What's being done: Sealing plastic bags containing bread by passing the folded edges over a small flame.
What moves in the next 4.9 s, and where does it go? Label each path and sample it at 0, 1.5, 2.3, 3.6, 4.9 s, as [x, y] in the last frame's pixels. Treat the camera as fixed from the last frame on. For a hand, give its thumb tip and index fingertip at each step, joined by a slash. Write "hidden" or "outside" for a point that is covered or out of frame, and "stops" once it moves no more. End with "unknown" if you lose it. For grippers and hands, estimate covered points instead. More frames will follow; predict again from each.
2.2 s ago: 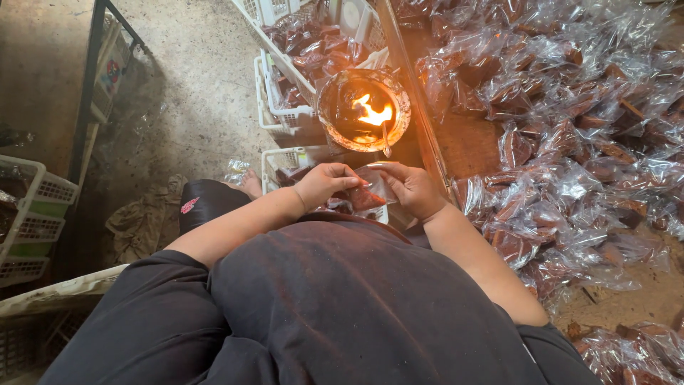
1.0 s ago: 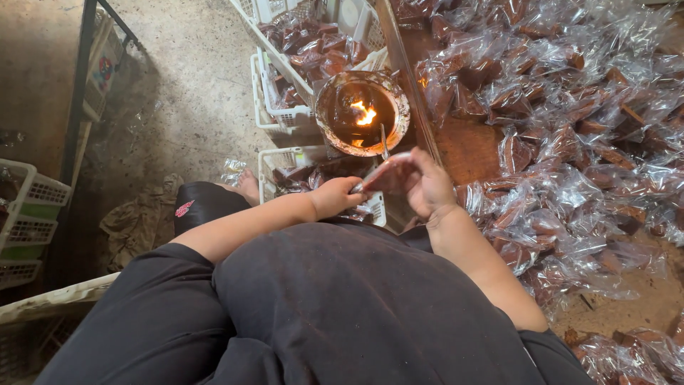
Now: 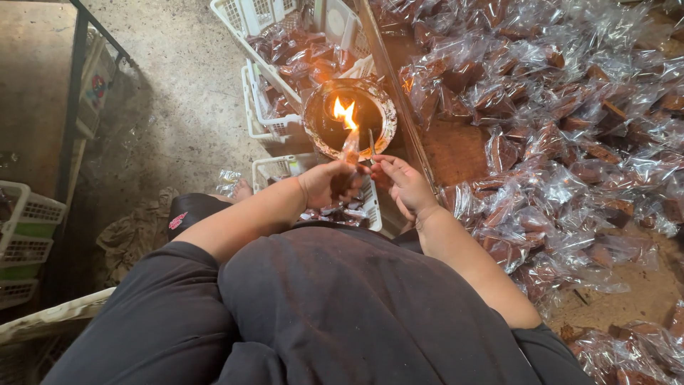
clear bag of brown bread: [500, 153] [462, 152] [339, 184] [344, 181] [356, 192]
left hand: [355, 170]/[361, 174] [341, 193]/[336, 189] [349, 193]/[345, 170] [349, 192]/[345, 174] [355, 206]/[356, 180]
right hand: [384, 163]/[377, 159] [453, 159]/[475, 152] [370, 179]/[372, 170] [364, 182]/[365, 182] [373, 183]/[375, 187]

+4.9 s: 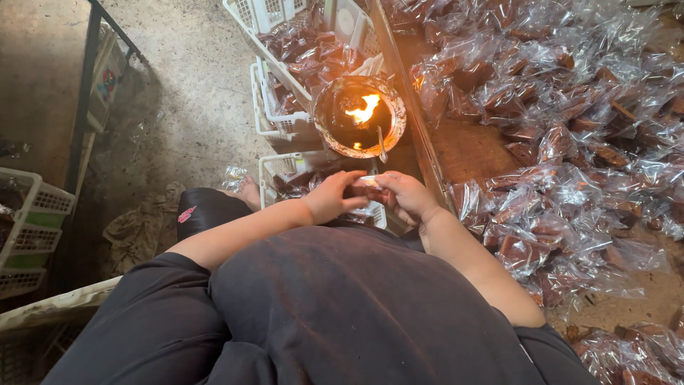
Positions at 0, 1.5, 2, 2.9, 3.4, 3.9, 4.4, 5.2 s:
clear bag of brown bread: hidden hidden hidden [477, 157] [369, 183] [356, 191] [362, 186] [365, 180]
left hand: [363, 201]/[364, 175] [364, 187]/[362, 169] [361, 188]/[359, 170] [348, 188]/[344, 181] [363, 183]/[367, 172] [345, 164]/[360, 163] [357, 183]/[356, 174] [369, 201]/[359, 193]
right hand: [381, 178]/[384, 182] [382, 164]/[381, 165] [390, 161]/[393, 162] [462, 166]/[477, 155] [380, 179]/[387, 160] [372, 182]/[371, 180] [382, 177]/[395, 144] [402, 157]/[400, 162]

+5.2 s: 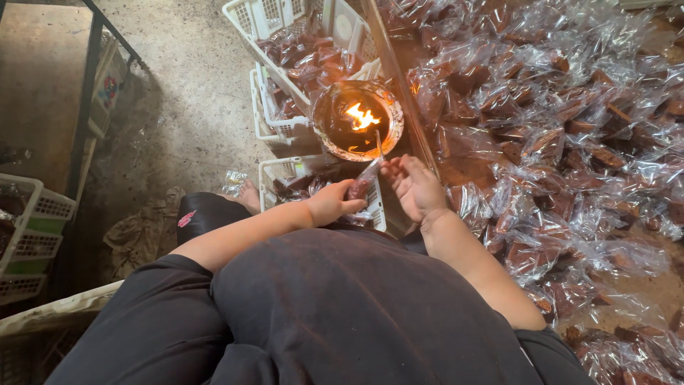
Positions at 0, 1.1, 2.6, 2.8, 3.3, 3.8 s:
clear bag of brown bread: [466, 144] [466, 144] [431, 149] [356, 182] [353, 188] [367, 187]
left hand: [367, 204]/[358, 196] [361, 194]/[357, 168] [355, 184]/[349, 170] [355, 189]/[357, 176] [352, 177]/[346, 177] [366, 211]/[361, 193]
right hand: [400, 160]/[398, 165] [378, 177]/[379, 180] [422, 150]/[433, 134] [370, 183]/[378, 151] [363, 189]/[367, 181] [387, 171]/[387, 176]

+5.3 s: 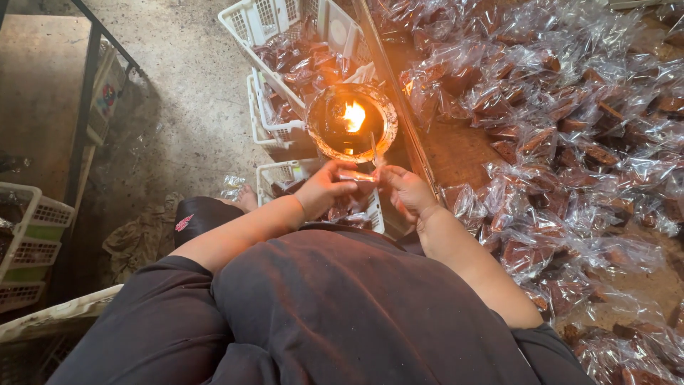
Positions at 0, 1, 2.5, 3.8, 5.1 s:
clear bag of brown bread: [508, 178] [482, 174] [354, 194] [344, 171] [336, 206]
left hand: [359, 193]/[356, 170] [342, 196]/[335, 190] [352, 193]/[353, 181] [355, 177]/[356, 181] [347, 199]/[333, 191]
right hand: [379, 169]/[379, 169] [478, 176]/[505, 160] [371, 191]/[372, 188] [399, 163]/[396, 165] [442, 149]/[449, 142]

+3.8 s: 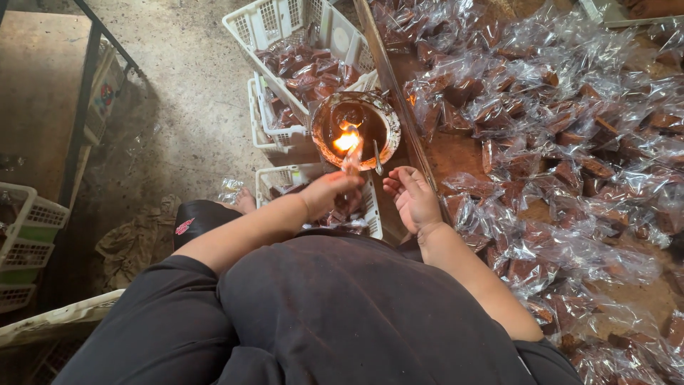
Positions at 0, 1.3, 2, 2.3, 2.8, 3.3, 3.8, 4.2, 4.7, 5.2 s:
clear bag of brown bread: [348, 176] [339, 211] hidden hidden hidden hidden hidden hidden hidden hidden
clear bag of brown bread: [509, 160] [509, 160] [502, 167] [520, 156] [376, 182] [357, 209] [362, 202] [363, 202] [347, 166] [374, 192]
left hand: [359, 183]/[360, 186] [350, 204]/[336, 196] [345, 209]/[338, 199] [349, 205]/[345, 194] [345, 188]/[353, 183] [354, 202]/[348, 198] [359, 214]/[360, 193] [372, 222]/[364, 212] [355, 163]/[360, 174] [371, 207]/[372, 196]
right hand: [403, 170]/[400, 171] [446, 157]/[453, 150] [488, 177]/[503, 167] [522, 159]/[527, 161] [404, 178]/[401, 178] [378, 187]/[372, 175] [373, 189]/[370, 193] [366, 193]/[364, 187] [402, 168]/[395, 164] [384, 180]/[382, 182]

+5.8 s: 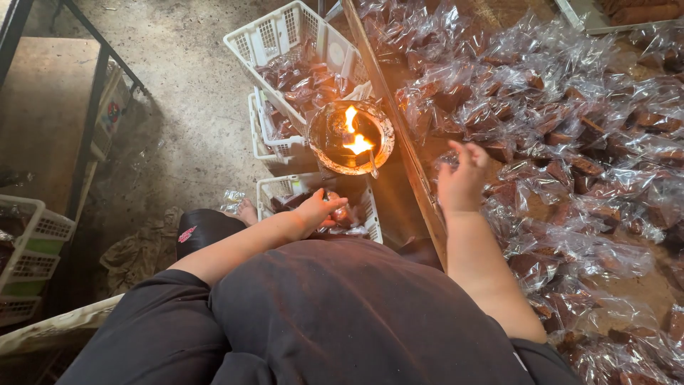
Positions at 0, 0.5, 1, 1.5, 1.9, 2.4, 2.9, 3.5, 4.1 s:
clear bag of brown bread: [451, 163] [432, 164] [358, 191] [360, 197] [356, 190] [347, 181] [353, 186] [353, 215] [352, 213]
left hand: [348, 201]/[323, 194] [350, 196]/[347, 190] [347, 201]/[350, 185] [354, 215]/[355, 177] [356, 196]/[357, 183] [341, 185]/[336, 173] [346, 187]/[342, 179] [350, 209]/[350, 190] [354, 230]/[355, 203]
right hand: [441, 168]/[448, 149] [452, 157]/[441, 160] [387, 186]/[381, 166] [371, 198]/[369, 184] [371, 194]/[369, 187] [377, 186]/[381, 184] [369, 197]/[379, 176] [367, 196]/[373, 178] [358, 196]/[360, 206]

